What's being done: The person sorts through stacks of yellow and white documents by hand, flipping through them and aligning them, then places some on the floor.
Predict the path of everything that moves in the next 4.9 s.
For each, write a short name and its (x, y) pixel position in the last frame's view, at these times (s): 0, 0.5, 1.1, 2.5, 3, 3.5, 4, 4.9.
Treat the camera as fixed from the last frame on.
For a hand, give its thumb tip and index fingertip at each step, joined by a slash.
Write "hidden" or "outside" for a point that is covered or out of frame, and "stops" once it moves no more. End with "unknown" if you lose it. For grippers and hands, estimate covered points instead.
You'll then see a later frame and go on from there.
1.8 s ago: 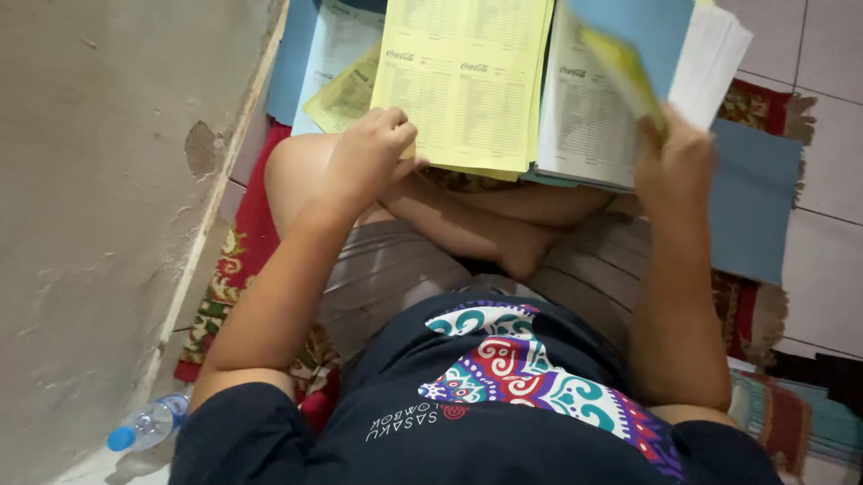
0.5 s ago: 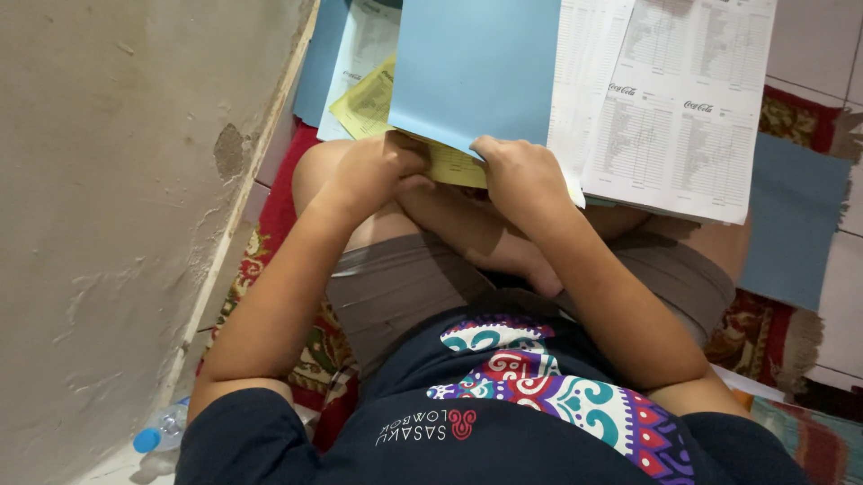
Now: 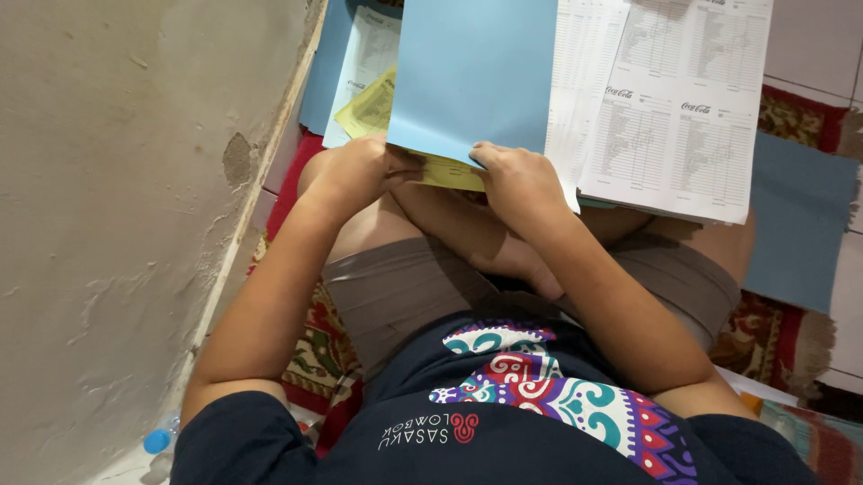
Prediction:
bundle of yellow and white sheets with blue cover: (496, 78) (585, 75) (680, 96) (706, 77) (682, 103) (689, 89) (539, 41) (642, 76)
left hand: (428, 178)/(416, 169) (545, 124)/(555, 102) (601, 183)/(598, 186) (612, 165)/(613, 160) (596, 175)/(594, 187) (623, 172)/(613, 177) (464, 190)/(454, 153) (623, 198)/(618, 175)
right hand: (481, 170)/(479, 163) (602, 67)/(609, 90) (694, 199)/(663, 157) (722, 122)/(713, 113) (681, 192)/(655, 160) (656, 194)/(658, 160) (559, 103)/(528, 97) unknown

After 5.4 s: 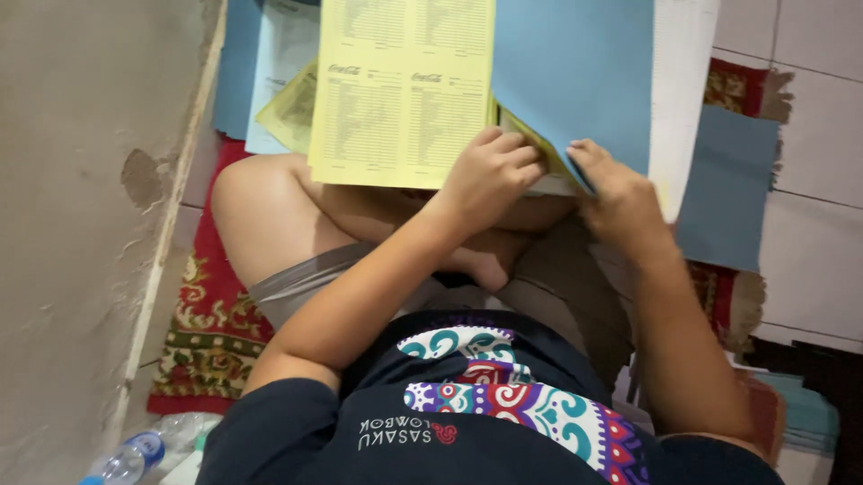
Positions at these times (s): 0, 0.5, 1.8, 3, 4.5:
bundle of yellow and white sheets with blue cover: (596, 84) (443, 25) (407, 70) (796, 41) (614, 56)
left hand: (541, 170)/(532, 174) (373, 187)/(364, 169) (366, 203)/(352, 181) (537, 193)/(528, 175) (564, 166)/(552, 171)
right hand: (575, 179)/(572, 148) (461, 84)/(440, 73) (408, 161)/(401, 159) (728, 88)/(717, 53) (574, 185)/(577, 140)

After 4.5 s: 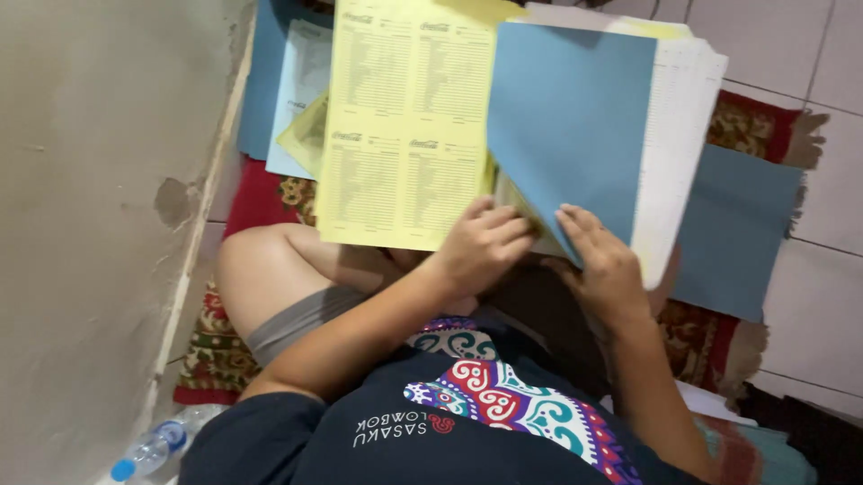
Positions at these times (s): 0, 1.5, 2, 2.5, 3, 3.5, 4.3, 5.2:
bundle of yellow and white sheets with blue cover: (596, 141) (410, 135) (405, 133) (613, 121) (583, 160) (583, 157) (396, 128) (587, 148)
left hand: (540, 242)/(529, 244) (345, 229)/(350, 235) (354, 217)/(351, 228) (521, 235)/(513, 225) (505, 241)/(505, 241) (520, 232)/(515, 237) (347, 239)/(345, 233) (528, 244)/(527, 231)
right hand: (553, 253)/(558, 213) (417, 221)/(393, 194) (388, 222)/(391, 192) (652, 131)/(681, 153) (594, 231)/(567, 206) (579, 234)/(565, 202) (425, 215)/(397, 185) (585, 220)/(578, 192)

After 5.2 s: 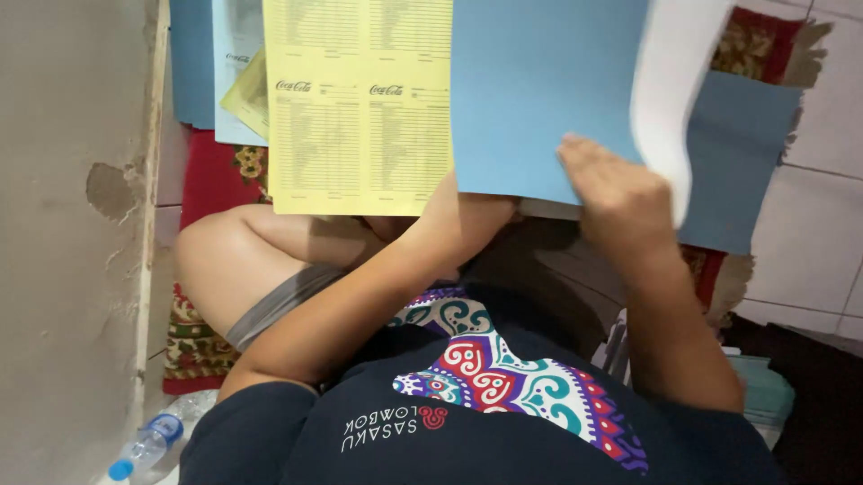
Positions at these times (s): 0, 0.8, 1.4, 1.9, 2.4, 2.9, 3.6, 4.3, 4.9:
bundle of yellow and white sheets with blue cover: (573, 97) (381, 63) (383, 74) (584, 98) (578, 78) (358, 82) (358, 98) (701, 85) (576, 74)
left hand: (512, 210)/(511, 197) (333, 219)/(315, 196) (306, 158)/(310, 146) (506, 203)/(498, 200) (484, 197)/(485, 187) (336, 216)/(317, 196) (330, 195)/(322, 209) (503, 226)/(496, 196) (433, 192)/(418, 193)
right hand: (574, 182)/(565, 151) (424, 130)/(389, 109) (399, 148)/(387, 141) (611, 172)/(584, 137) (578, 175)/(571, 161) (370, 160)/(350, 146) (369, 189)/(341, 162) (695, 205)/(687, 153) (587, 178)/(585, 169)

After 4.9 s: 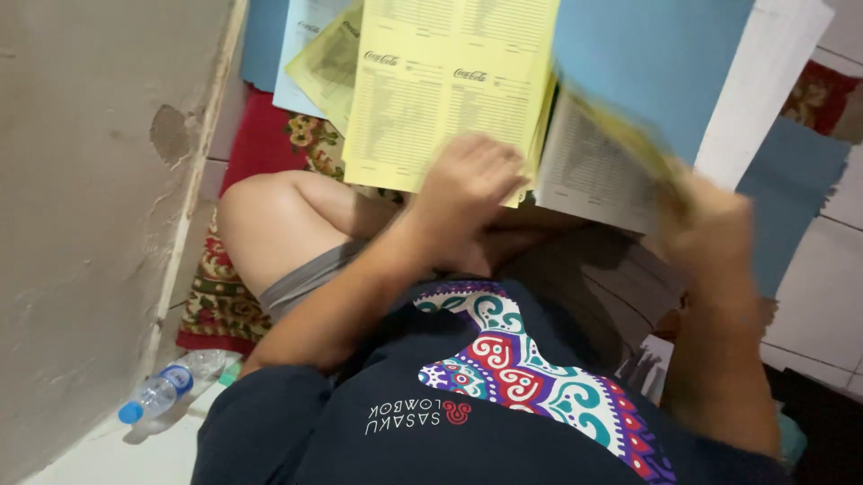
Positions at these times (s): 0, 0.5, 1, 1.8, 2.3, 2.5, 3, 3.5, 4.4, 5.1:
bundle of yellow and white sheets with blue cover: (674, 84) (451, 67) (452, 71) (467, 62) (468, 75) (464, 83) (456, 80) (817, 167) (664, 102) (454, 50)
left hand: (520, 175)/(504, 174) (406, 193)/(399, 186) (402, 191)/(385, 191) (369, 166)/(344, 135) (361, 170)/(327, 132) (352, 168)/(315, 120) (352, 138)/(334, 105) (570, 208)/(566, 192) (573, 192)/(563, 208) (369, 185)/(367, 168)
right hand: (666, 186)/(664, 178) (452, 153)/(436, 139) (447, 166)/(427, 140) (437, 165)/(432, 145) (447, 169)/(434, 146) (450, 173)/(434, 148) (444, 174)/(431, 142) (698, 216)/(783, 128) (637, 222)/(622, 173) (476, 112)/(449, 91)

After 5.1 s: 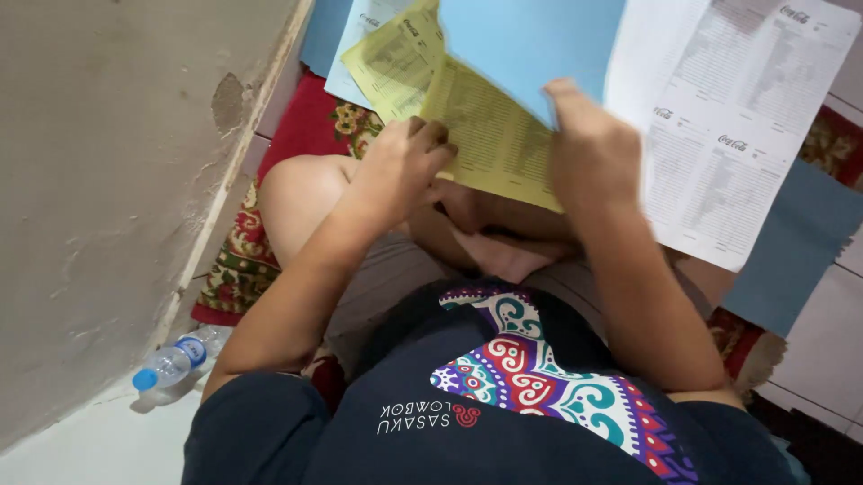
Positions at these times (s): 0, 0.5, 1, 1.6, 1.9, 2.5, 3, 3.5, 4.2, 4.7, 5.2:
bundle of yellow and white sheets with blue cover: (560, 57) (537, 76) (547, 77) (724, 143) (724, 148) (726, 138) (722, 143) (729, 153) (583, 67) (540, 81) outside
left hand: (438, 177)/(443, 161) (439, 158)/(435, 149) (490, 120)/(484, 120) (619, 212)/(623, 204) (627, 227)/(629, 216) (620, 234)/(623, 218) (621, 217)/(617, 222) (621, 213)/(615, 222) (454, 180)/(456, 165) (470, 142)/(469, 155) (618, 234)/(622, 210)
right hand: (569, 117)/(547, 94) (515, 163)/(497, 137) (537, 159)/(520, 137) (718, 204)/(705, 194) (703, 227)/(685, 202) (694, 224)/(686, 200) (688, 224)/(685, 201) (681, 226)/(684, 200) (601, 135)/(572, 105) (511, 172)/(506, 136) outside

